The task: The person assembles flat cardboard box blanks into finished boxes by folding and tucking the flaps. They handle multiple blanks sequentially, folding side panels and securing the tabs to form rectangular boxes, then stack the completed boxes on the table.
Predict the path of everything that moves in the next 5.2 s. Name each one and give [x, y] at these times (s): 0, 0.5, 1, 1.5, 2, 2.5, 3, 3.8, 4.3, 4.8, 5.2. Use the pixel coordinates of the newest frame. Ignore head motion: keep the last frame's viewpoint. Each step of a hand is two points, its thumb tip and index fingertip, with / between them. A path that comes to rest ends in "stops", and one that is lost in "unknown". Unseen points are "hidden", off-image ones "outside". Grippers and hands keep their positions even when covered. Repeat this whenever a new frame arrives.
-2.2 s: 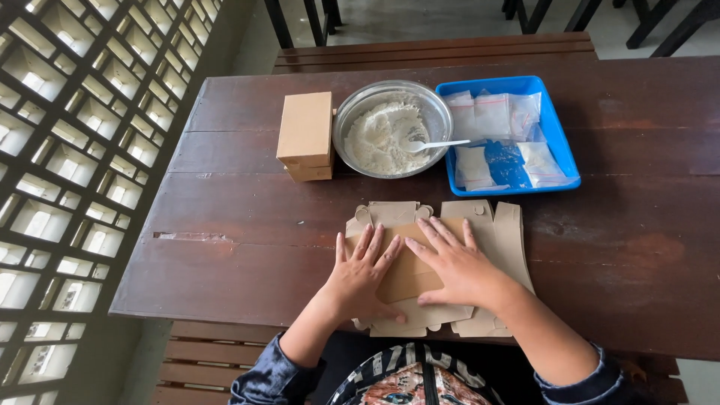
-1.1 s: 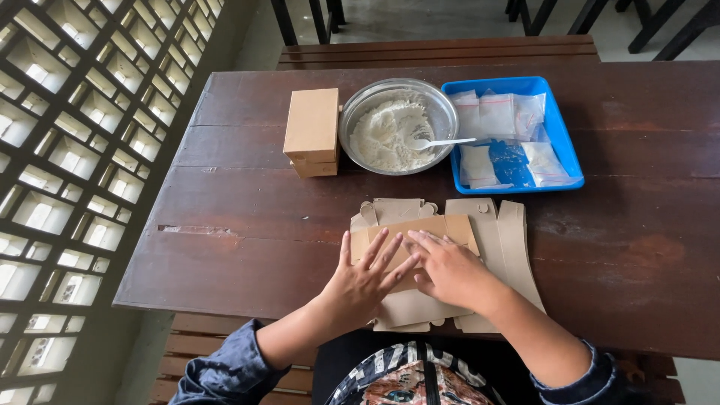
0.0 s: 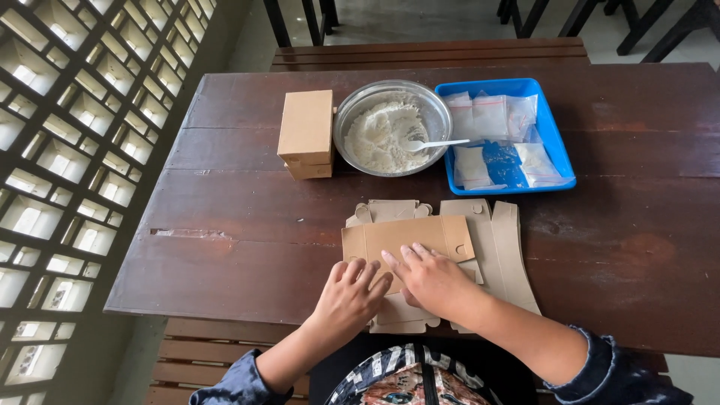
brown cardboard box blank: [407, 252] [408, 245] [410, 236] [411, 236] [412, 237] [401, 245] [404, 265] [409, 282] stops
left hand: [378, 290]/[385, 275] [378, 297]/[389, 278] [388, 274]/[393, 263] [387, 272]/[391, 261] [391, 271]/[394, 262] [416, 297]/[410, 249] [344, 249]/[367, 243] [375, 245]/[376, 221] [373, 244]/[377, 222] [375, 239]/[385, 219] [372, 240]/[384, 215]
right hand: [404, 290]/[385, 253] [406, 271]/[388, 257] [399, 271]/[397, 253] [402, 269]/[399, 258] [411, 270]/[403, 248] [432, 232]/[424, 226] [423, 305]/[421, 313] [365, 295]/[376, 238] [387, 281]/[404, 234] [365, 289]/[390, 234] [360, 295]/[376, 238]

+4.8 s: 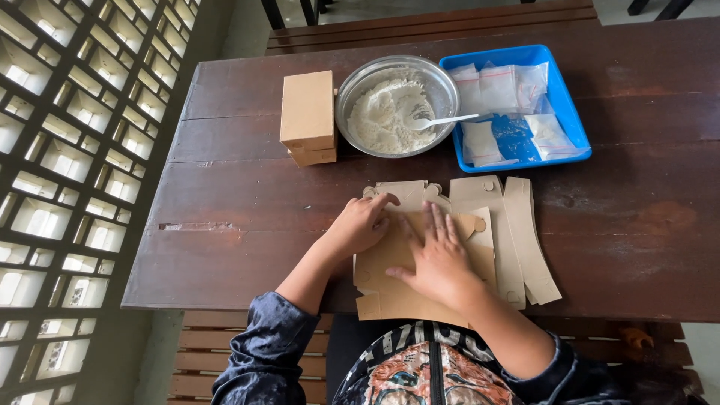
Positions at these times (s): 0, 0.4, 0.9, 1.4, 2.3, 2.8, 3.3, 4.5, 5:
brown cardboard box blank: [423, 266] [422, 265] [421, 267] [422, 267] [423, 253] [425, 252] [427, 266] [418, 277] [416, 278]
left hand: [386, 223]/[395, 202] [383, 224]/[394, 197] [383, 222]/[395, 199] [384, 220]/[394, 198] [390, 206]/[388, 198] [384, 204]/[389, 187] [384, 230]/[402, 212] [382, 262]/[390, 217] [382, 266]/[391, 215]
right hand: [379, 273]/[401, 217] [375, 279]/[387, 222] [415, 276]/[431, 227] [369, 288]/[385, 229] [460, 215]/[483, 173] [473, 213]/[485, 184] [458, 226]/[450, 213] [382, 283]/[396, 218] [415, 280]/[425, 225]

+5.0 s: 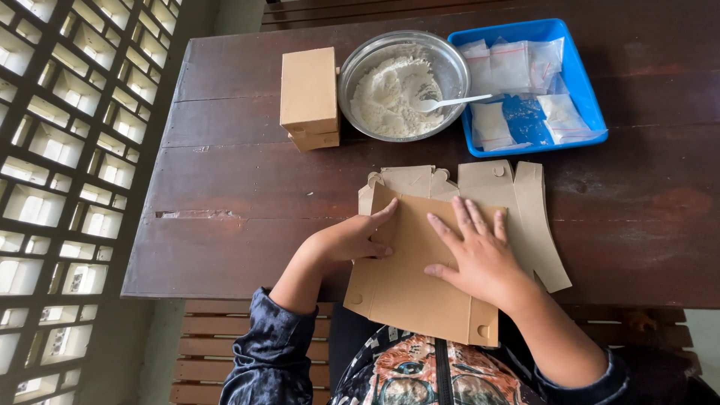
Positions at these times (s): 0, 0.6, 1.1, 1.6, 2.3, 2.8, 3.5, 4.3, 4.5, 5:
brown cardboard box blank: [423, 268] [424, 269] [423, 268] [424, 268] [423, 268] [425, 268] [428, 262] [418, 239] [421, 206] [458, 256]
left hand: [388, 255]/[397, 202] [388, 258]/[397, 198] [387, 259]/[395, 194] [386, 258]/[396, 197] [389, 259]/[399, 195] [386, 257]/[397, 194] [392, 249]/[402, 188] [381, 211]/[385, 145] [371, 192]/[420, 155] [457, 313]/[519, 311]
right hand: [422, 270]/[432, 213] [385, 278]/[406, 210] [379, 279]/[392, 214] [413, 277]/[425, 218] [374, 286]/[393, 215] [394, 287]/[405, 222] [433, 280]/[453, 219] [434, 216]/[443, 157] [513, 172]/[466, 145] [528, 160]/[461, 162]

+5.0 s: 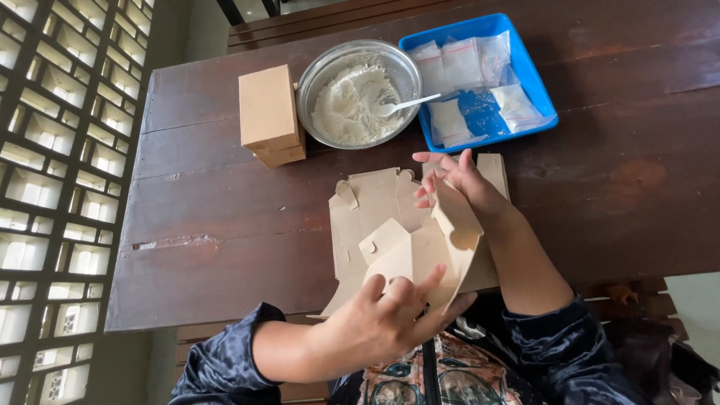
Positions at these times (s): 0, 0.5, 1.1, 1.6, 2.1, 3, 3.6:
brown cardboard box blank: [414, 250] [410, 231] [390, 229] [388, 234] stops
left hand: [412, 305]/[469, 296] [404, 292]/[428, 293] [409, 290]/[411, 281] [407, 240]/[411, 216] [403, 178]/[405, 176] stops
right hand: [469, 150]/[414, 158] [475, 147]/[435, 144] [443, 179]/[429, 148] [436, 179]/[430, 165] [431, 176]/[432, 170] [440, 170]/[439, 164] [437, 178]/[425, 174]

